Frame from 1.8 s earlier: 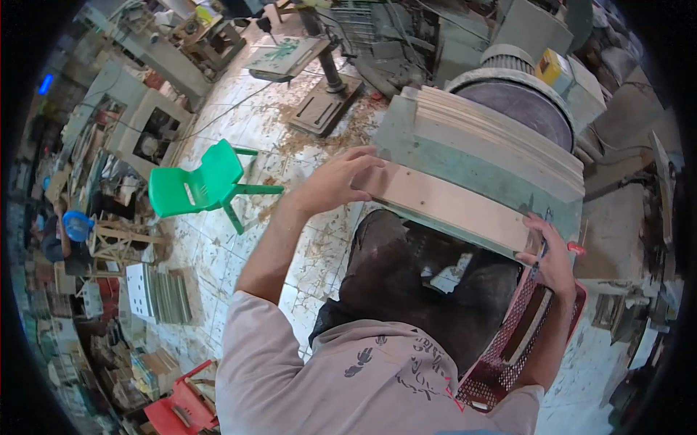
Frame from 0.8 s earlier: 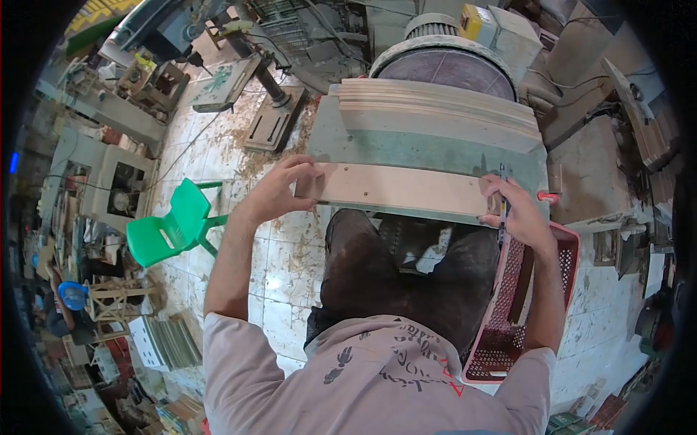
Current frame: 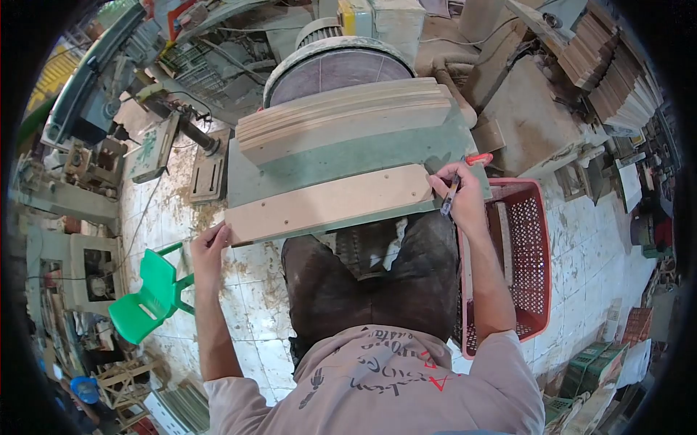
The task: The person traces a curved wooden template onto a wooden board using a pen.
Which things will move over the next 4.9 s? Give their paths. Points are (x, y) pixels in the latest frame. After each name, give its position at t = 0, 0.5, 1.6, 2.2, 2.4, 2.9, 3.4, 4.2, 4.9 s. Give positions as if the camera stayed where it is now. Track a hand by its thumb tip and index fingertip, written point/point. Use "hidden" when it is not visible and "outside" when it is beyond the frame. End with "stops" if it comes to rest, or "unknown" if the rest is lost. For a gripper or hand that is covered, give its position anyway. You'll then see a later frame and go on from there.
wooden template with rounded end: (330, 202) (329, 203) (319, 204) (329, 201) (331, 201) (331, 202) (330, 203) (328, 202) (349, 199)
rectangular wooden board: (331, 208) (331, 208) (320, 210) (331, 206) (332, 205) (332, 206) (331, 208) (329, 207) (349, 199)
ballpoint pen: (451, 194) (450, 193) (452, 192) (449, 195) (448, 195) (449, 199) (451, 198) (449, 199) (467, 201)
left hand: (225, 228)/(227, 222) (224, 228)/(227, 222) (228, 227)/(228, 219) (302, 214)/(295, 196) (358, 212)/(359, 185) (362, 215)/(364, 188) (275, 238)/(280, 205) (253, 241)/(258, 206) (392, 220)/(400, 178)
right hand: (431, 178)/(439, 177) (430, 179)/(438, 178) (432, 176)/(439, 178) (429, 179)/(437, 178) (430, 178)/(437, 178) (430, 179)/(436, 180) (432, 177)/(438, 175) (430, 179)/(436, 178) (453, 171)/(444, 168)

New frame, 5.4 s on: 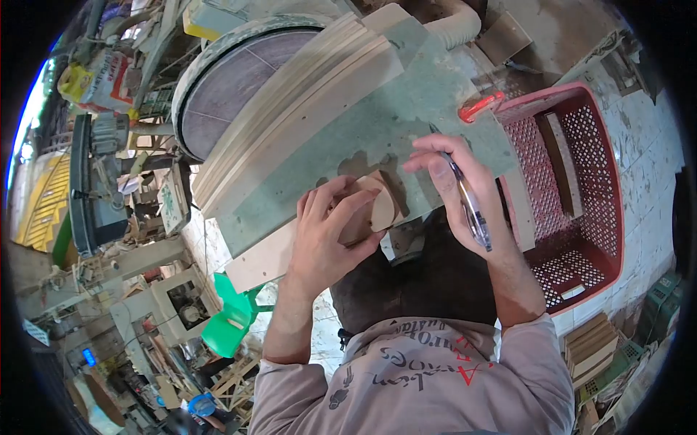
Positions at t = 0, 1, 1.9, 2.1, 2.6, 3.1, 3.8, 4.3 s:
wooden template with rounded end: (313, 232) (291, 248) (291, 241) (291, 242) (288, 249) (297, 241) (308, 233) (308, 232)
rectangular wooden board: (313, 228) (293, 251) (294, 246) (295, 246) (289, 251) (297, 240) (306, 226) (308, 223)
ballpoint pen: (466, 198) (448, 206) (450, 211) (448, 212) (426, 221) (423, 223) (421, 171) (415, 141)
left hand: (371, 237)/(370, 194) (226, 246)/(213, 232) (234, 279)/(236, 269) (235, 279)/(236, 270) (281, 258)/(269, 243) (380, 236)/(363, 197) (382, 239)/(368, 204) (382, 239)/(372, 206)
right hand: (431, 163)/(422, 147) (412, 175)/(409, 159) (412, 184)/(417, 166) (410, 187)/(413, 169) (395, 205)/(401, 184) (396, 208)/(398, 191) (386, 175)/(386, 153) (374, 164)/(387, 158)

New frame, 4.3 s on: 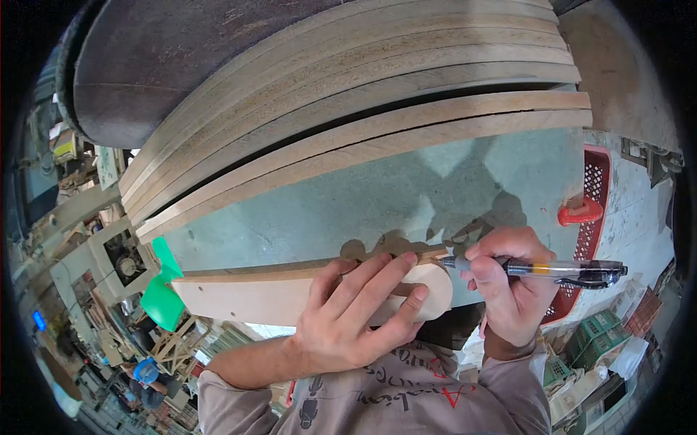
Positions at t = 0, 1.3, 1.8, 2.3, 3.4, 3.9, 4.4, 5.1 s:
wooden template with rounded end: (310, 296) (316, 296) (323, 297) (329, 298) (334, 298) (334, 298) (333, 299) (327, 302)
rectangular wooden board: (310, 281) (316, 280) (322, 282) (328, 284) (332, 285) (332, 285) (332, 286) (326, 290)
ballpoint pen: (534, 270) (532, 290) (535, 293) (535, 322) hidden (498, 343) (485, 355) (488, 356)
left hand: (411, 318)/(419, 291) (411, 317)/(417, 291) (410, 312)/(423, 287) (404, 310)/(423, 287) (405, 312)/(424, 286) (405, 313)/(424, 286) (399, 309)/(423, 287) (400, 306)/(417, 284)
right hand: (462, 267)/(474, 252) (453, 270)/(470, 266) (467, 275)/(481, 271) (477, 307)/(500, 295) unknown

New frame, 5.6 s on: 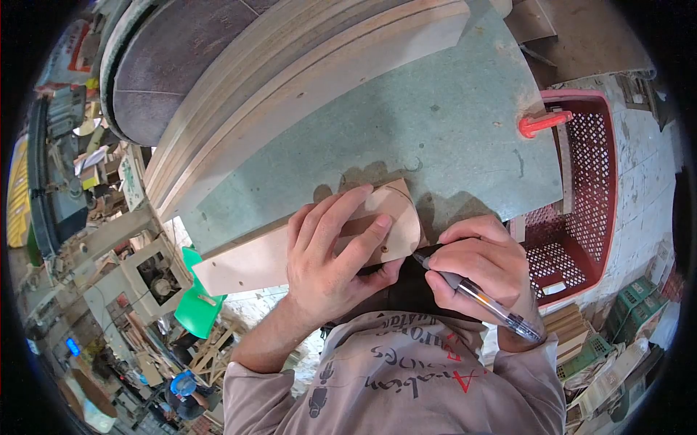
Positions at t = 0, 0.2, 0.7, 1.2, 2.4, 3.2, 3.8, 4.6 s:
wooden template with rounded end: (308, 248) (308, 247) (309, 247) (309, 247) (307, 250) (308, 250) (303, 253) (287, 211)
rectangular wooden board: (306, 237) (306, 237) (306, 236) (306, 236) (305, 238) (305, 239) (301, 240) (297, 257)
ballpoint pen: (477, 296) (484, 288) (477, 294) (494, 269) (475, 295) (471, 301) (508, 275) (512, 364)
left hand: (387, 257)/(385, 222) (388, 256)/(386, 221) (387, 256)/(385, 221) (388, 257)/(387, 220) (388, 259)/(385, 220) (386, 259)/(382, 222) (380, 260)/(380, 221) (293, 240)/(279, 195)
right hand: (432, 277)/(437, 261) (438, 265)/(446, 252) (434, 273)/(440, 260) (444, 247)/(456, 232) (437, 266)/(446, 252) (432, 277)/(439, 267) (473, 259)/(480, 227) (502, 340)/(501, 313)

